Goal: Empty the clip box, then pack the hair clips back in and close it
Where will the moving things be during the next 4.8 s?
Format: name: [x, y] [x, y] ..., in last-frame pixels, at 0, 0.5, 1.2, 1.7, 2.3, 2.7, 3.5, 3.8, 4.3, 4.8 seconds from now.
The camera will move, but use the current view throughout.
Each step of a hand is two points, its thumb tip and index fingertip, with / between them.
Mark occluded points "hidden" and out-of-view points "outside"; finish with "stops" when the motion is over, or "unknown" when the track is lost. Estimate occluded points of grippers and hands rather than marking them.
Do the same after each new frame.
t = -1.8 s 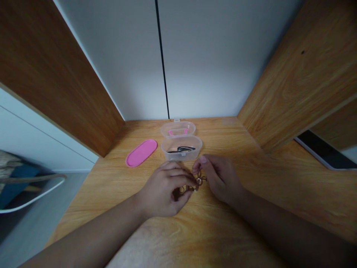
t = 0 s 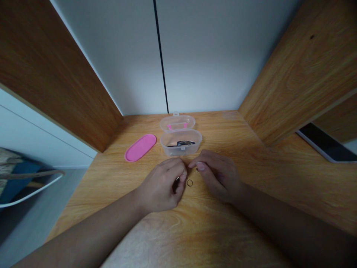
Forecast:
gold bunny hair clip: [178, 178] [184, 174] [186, 171] [190, 168] [184, 163] [175, 165] [174, 152] [177, 153] [181, 164] [179, 156]
gold bunny hair clip: [198, 171] [200, 166] [196, 168] [196, 162] [188, 166] [189, 171] [192, 161] [192, 158] [190, 162] [190, 158]
left hand: [182, 181]/[181, 184] [180, 171]/[179, 179] [183, 178]/[184, 181] [186, 175]/[194, 165] [181, 168]/[186, 162] [180, 172]/[182, 168] [169, 161]/[177, 150] [174, 161]/[179, 152] [183, 171]/[187, 161] [180, 164]/[181, 157]
right hand: [199, 165]/[192, 172] [196, 175]/[191, 173] [191, 177]/[199, 188] [193, 172]/[200, 181] [193, 174]/[191, 176] [190, 176]/[193, 167] [194, 165]/[198, 160] [198, 159]/[190, 155] [193, 167]/[198, 147] [193, 161]/[190, 162]

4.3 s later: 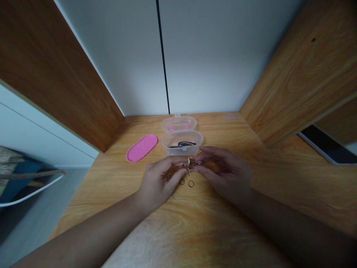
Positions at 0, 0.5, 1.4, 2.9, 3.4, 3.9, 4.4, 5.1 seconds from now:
gold bunny hair clip: [183, 165] [181, 157] [181, 155] [177, 148] [178, 148] [173, 144] [182, 145] [182, 145]
gold bunny hair clip: [192, 163] [192, 159] [203, 158] [194, 147] [196, 144] [196, 142] [186, 144] [186, 144]
left hand: [185, 171]/[188, 162] [181, 165]/[183, 157] [179, 160]/[184, 154] [181, 160]/[183, 160] [181, 159]/[184, 158] [174, 152]/[178, 155] [165, 152]/[177, 159] [154, 151]/[166, 165]
right hand: [194, 168]/[201, 148] [195, 162]/[192, 162] [204, 156]/[198, 157] [196, 157]/[207, 155] [197, 155]/[208, 154] [201, 148]/[207, 151] [214, 141]/[212, 149] [181, 220]/[171, 205]

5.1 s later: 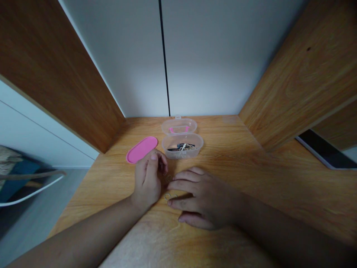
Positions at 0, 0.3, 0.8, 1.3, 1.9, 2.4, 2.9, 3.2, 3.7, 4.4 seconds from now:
small dark hair elastic: [182, 183] [182, 183] [182, 183] [182, 183] [182, 183] [187, 175] [184, 175] hidden hidden hidden
small dark hair elastic: [191, 186] [191, 186] [191, 186] [191, 186] [190, 184] [191, 176] [189, 177] hidden hidden hidden
small pale hair elastic: [168, 197] [169, 181] hidden hidden hidden hidden hidden hidden hidden hidden
left hand: [155, 153]/[166, 167] [153, 151]/[165, 166] [153, 150]/[165, 166] [172, 174]/[172, 172] [166, 174]/[166, 176] [179, 176]/[177, 176] [178, 176]/[175, 180] [176, 181]/[176, 182] [179, 183]/[180, 183] [180, 174]/[179, 175]
right hand: [180, 222]/[170, 207] [179, 201]/[175, 188] [177, 207]/[170, 187] [189, 177]/[183, 175] [188, 185]/[187, 182] [192, 176]/[191, 175] [191, 177]/[190, 177] [192, 175]/[191, 175] [194, 174]/[193, 175] [197, 175]/[198, 171]

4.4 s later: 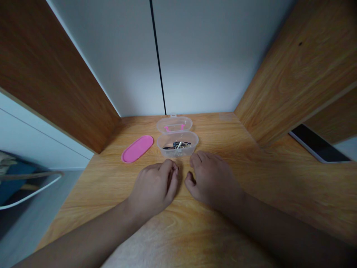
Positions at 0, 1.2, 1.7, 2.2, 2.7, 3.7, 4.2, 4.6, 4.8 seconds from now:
small dark hair elastic: hidden [181, 163] [179, 165] [181, 165] [182, 165] [177, 159] [172, 155] [173, 156] [179, 160]
small dark hair elastic: hidden [185, 163] [181, 165] [183, 165] [183, 164] [188, 156] [191, 153] [189, 154] [184, 160]
left hand: [175, 172]/[175, 173] [179, 169]/[179, 166] [179, 170]/[178, 171] [181, 170]/[182, 168] [182, 171]/[181, 169] [176, 162]/[176, 165] [173, 158]/[171, 162] [173, 159]/[172, 162] [177, 165]/[178, 168]
right hand: [192, 173]/[193, 169] [189, 163]/[183, 162] [188, 168]/[178, 166] [186, 167]/[183, 166] [186, 166]/[185, 165] [189, 159]/[189, 156] [191, 157]/[192, 154] [191, 158]/[189, 155] [187, 164]/[184, 162]

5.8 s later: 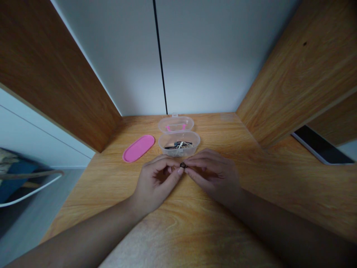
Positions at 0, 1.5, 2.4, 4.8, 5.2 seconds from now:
small dark hair elastic: [182, 165] [195, 142] [178, 169] hidden [179, 171]
small dark hair elastic: [183, 165] [195, 142] [178, 169] hidden [180, 171]
pink oval tray: [139, 148] [139, 148] [139, 147] [179, 140] [181, 140]
left hand: [182, 169]/[182, 172] [170, 160]/[175, 169] [149, 152]/[148, 139] [165, 169]/[167, 157] [170, 157]/[166, 136]
right hand: [187, 167]/[184, 166] [199, 145]/[197, 142] [183, 172]/[181, 172] [191, 148]/[185, 143] [192, 152]/[184, 143]

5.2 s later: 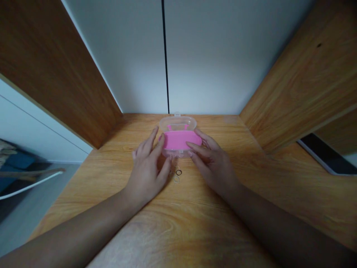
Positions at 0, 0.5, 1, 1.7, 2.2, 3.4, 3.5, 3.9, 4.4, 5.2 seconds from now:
left hand: [170, 157]/[167, 136] [172, 158]/[168, 134] [169, 157]/[165, 132] [165, 157]/[166, 134] [164, 167]/[164, 165] [179, 179]/[180, 177] [178, 179]/[180, 179] [178, 178]/[178, 177] [177, 172]/[178, 174] [177, 173]/[179, 175]
right hand: [193, 153]/[185, 144] [191, 157]/[183, 142] [194, 159]/[183, 141] [193, 161]/[186, 136] [193, 167]/[187, 164] [186, 173]/[184, 174] [185, 174]/[184, 174] [186, 175]/[184, 175] [184, 176]/[178, 171] [185, 172]/[182, 171]

